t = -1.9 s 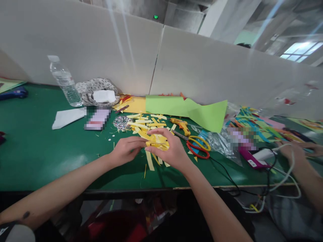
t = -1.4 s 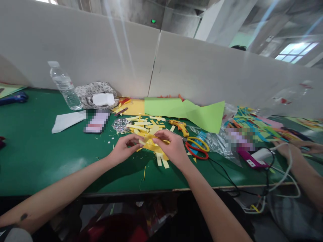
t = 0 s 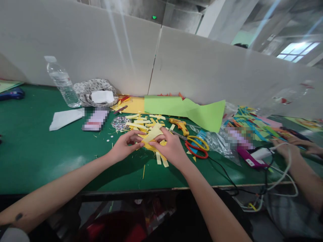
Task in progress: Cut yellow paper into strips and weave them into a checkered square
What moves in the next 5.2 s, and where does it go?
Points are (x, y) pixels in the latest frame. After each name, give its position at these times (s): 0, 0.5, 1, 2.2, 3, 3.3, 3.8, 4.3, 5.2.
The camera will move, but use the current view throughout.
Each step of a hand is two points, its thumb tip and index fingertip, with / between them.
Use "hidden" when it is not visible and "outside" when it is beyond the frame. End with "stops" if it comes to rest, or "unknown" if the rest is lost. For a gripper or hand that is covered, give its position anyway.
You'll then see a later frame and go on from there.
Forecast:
woven yellow paper strips: (151, 140) (151, 140) (150, 141) (147, 142) (143, 132) (147, 139) (149, 153) (148, 149) (148, 148)
left hand: (145, 144)/(145, 136) (145, 144)/(144, 136) (145, 144)/(144, 138) (143, 140)/(141, 138) (132, 128)/(130, 126) (137, 134)/(136, 132) (143, 146)/(145, 140) (142, 141)/(139, 137) (141, 140)/(140, 135)
right hand: (151, 142)/(152, 130) (148, 141)/(150, 144) (147, 140)/(149, 144) (145, 144)/(150, 149) (162, 143)/(165, 143) (173, 139)/(164, 134) (173, 127)/(174, 129) (168, 131)/(170, 132) (165, 126)/(164, 132)

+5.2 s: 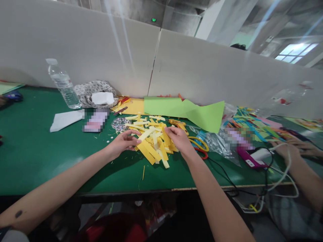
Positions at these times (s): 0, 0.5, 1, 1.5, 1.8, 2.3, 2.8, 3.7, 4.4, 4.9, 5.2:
woven yellow paper strips: (148, 149) (148, 151) (149, 152) (149, 154) (148, 153) (147, 147) (149, 152) (148, 153) (146, 141) (136, 126) (137, 126)
deep yellow paper strip: (166, 136) (161, 139) (161, 137) (155, 148) (154, 148) (153, 146) (153, 150) hidden (150, 137) (138, 120) (139, 120)
left hand: (140, 141)/(140, 136) (142, 143)/(141, 138) (142, 144)/(142, 139) (141, 143)/(142, 137) (143, 144)/(144, 137) (141, 141)/(141, 139) (143, 144)/(143, 143) (144, 144)/(143, 145) (138, 134)/(137, 136) (128, 124)/(127, 126) (128, 125)/(127, 127)
right hand: (165, 127)/(163, 133) (160, 128)/(160, 135) (160, 128)/(158, 134) (150, 138)/(154, 146) (147, 138)/(155, 145) (149, 136)/(150, 141) (147, 138)/(148, 144) (146, 142)/(147, 145) (150, 140)/(154, 146) (160, 150)/(170, 153) (166, 140)/(168, 142)

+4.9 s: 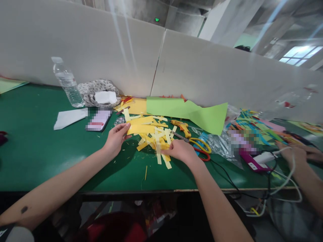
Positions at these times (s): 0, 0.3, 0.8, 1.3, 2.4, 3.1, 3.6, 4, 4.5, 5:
woven yellow paper strips: (139, 126) (140, 126) (147, 136) (150, 149) (136, 122) (138, 123) (138, 123) (141, 126) (144, 129) (151, 137)
deep yellow paper strip: (141, 120) (142, 121) (149, 131) hidden hidden hidden hidden hidden hidden hidden
deep yellow paper strip: hidden (169, 145) (175, 127) (158, 145) (137, 116) (138, 117) (138, 117) (141, 120) (146, 123) hidden
pale yellow paper strip: (159, 155) (159, 155) (159, 155) (159, 155) (159, 155) (168, 129) (182, 133) stops
pale yellow paper strip: (167, 162) (167, 162) (167, 162) (167, 162) (167, 162) (167, 162) (167, 159) (172, 123) (158, 140) hidden
left hand: (131, 124)/(130, 125) (131, 125)/(130, 126) (137, 130)/(136, 131) (146, 144)/(145, 145) (128, 124)/(127, 124) (129, 125)/(128, 125) (128, 125)/(128, 125) (131, 126)/(130, 127) (134, 127)/(133, 128) (141, 133)/(140, 135)
right hand: (162, 151)/(172, 154) (168, 141)/(170, 143) (177, 131)/(176, 124) (153, 137)/(155, 132) (165, 133)/(166, 135) (167, 129)/(171, 126) (165, 150)/(172, 152) (169, 131)/(171, 132) (157, 144)/(153, 144) (149, 136)/(152, 133)

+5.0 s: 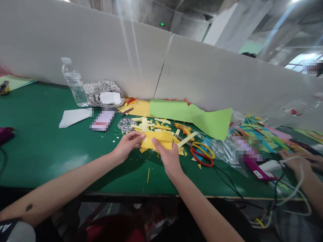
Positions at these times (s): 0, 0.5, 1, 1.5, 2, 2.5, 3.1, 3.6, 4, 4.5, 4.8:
woven yellow paper strips: (155, 140) (158, 139) (158, 140) (159, 140) (160, 139) (150, 133) (132, 156) stops
pale yellow paper strip: hidden hidden hidden hidden hidden hidden (143, 142) (137, 156) stops
left hand: (145, 135)/(144, 137) (145, 136)/(142, 133) (149, 145)/(151, 137) (149, 145)/(150, 136) (148, 144)/(148, 134) (142, 134)/(134, 134) (125, 150)/(119, 146) (113, 151)/(115, 144) (123, 150)/(125, 147) (136, 142)/(140, 138) (149, 136)/(147, 140)
right hand: (153, 139)/(157, 136) (158, 136)/(160, 134) (154, 138)/(157, 135) (155, 138)/(157, 135) (156, 136)/(159, 134) (159, 134)/(157, 135) (145, 147)/(148, 136) (171, 139)/(175, 137) (180, 145)/(180, 140) (170, 148)/(174, 146) (176, 148)/(175, 143)

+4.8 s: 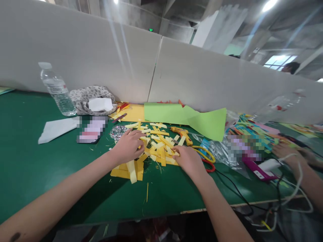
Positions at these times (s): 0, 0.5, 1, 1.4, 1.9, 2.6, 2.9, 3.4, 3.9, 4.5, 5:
pale yellow paper strip: hidden hidden hidden hidden hidden (149, 152) (155, 149) (155, 139) (150, 147) (146, 149) (147, 148)
pale yellow paper strip: hidden hidden hidden hidden hidden hidden hidden (145, 161) (141, 147) (139, 151) (139, 149)
left hand: (145, 146)/(143, 150) (140, 150)/(139, 152) (129, 141)/(133, 147) (127, 143)/(140, 139) (134, 145)/(146, 145) (143, 149)/(145, 148) (150, 150)/(153, 152) (147, 161)/(153, 145) (152, 156)/(154, 143) (150, 151)/(151, 147) (149, 150)/(149, 145)
right hand: (175, 155)/(173, 149) (188, 139)/(186, 135) (189, 140)/(183, 134) (189, 140)/(183, 134) (190, 140)/(184, 134) (169, 152)/(163, 151) (161, 157)/(151, 142) (146, 160)/(147, 155) (154, 151)/(157, 151) (153, 152)/(156, 145) (152, 153)/(151, 158)

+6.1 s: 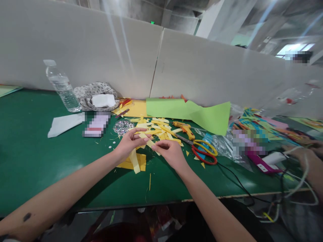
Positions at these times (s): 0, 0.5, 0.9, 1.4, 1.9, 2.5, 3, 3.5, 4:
pale yellow paper strip: (149, 143) (150, 143) (150, 142) (152, 140) (151, 140) (159, 136) (162, 137) stops
left hand: (148, 139)/(147, 131) (147, 136)/(144, 132) (145, 136)/(143, 133) (142, 132)/(140, 130) (143, 133)/(140, 131) (148, 139)/(146, 138) (151, 145)/(147, 141) (153, 151)/(151, 143) (153, 148)/(152, 148)
right hand: (152, 147)/(153, 148) (152, 147)/(152, 147) (152, 146)/(152, 147) (161, 143)/(162, 138) (154, 145)/(159, 139) (169, 132)/(173, 130) (159, 136)/(163, 133) stops

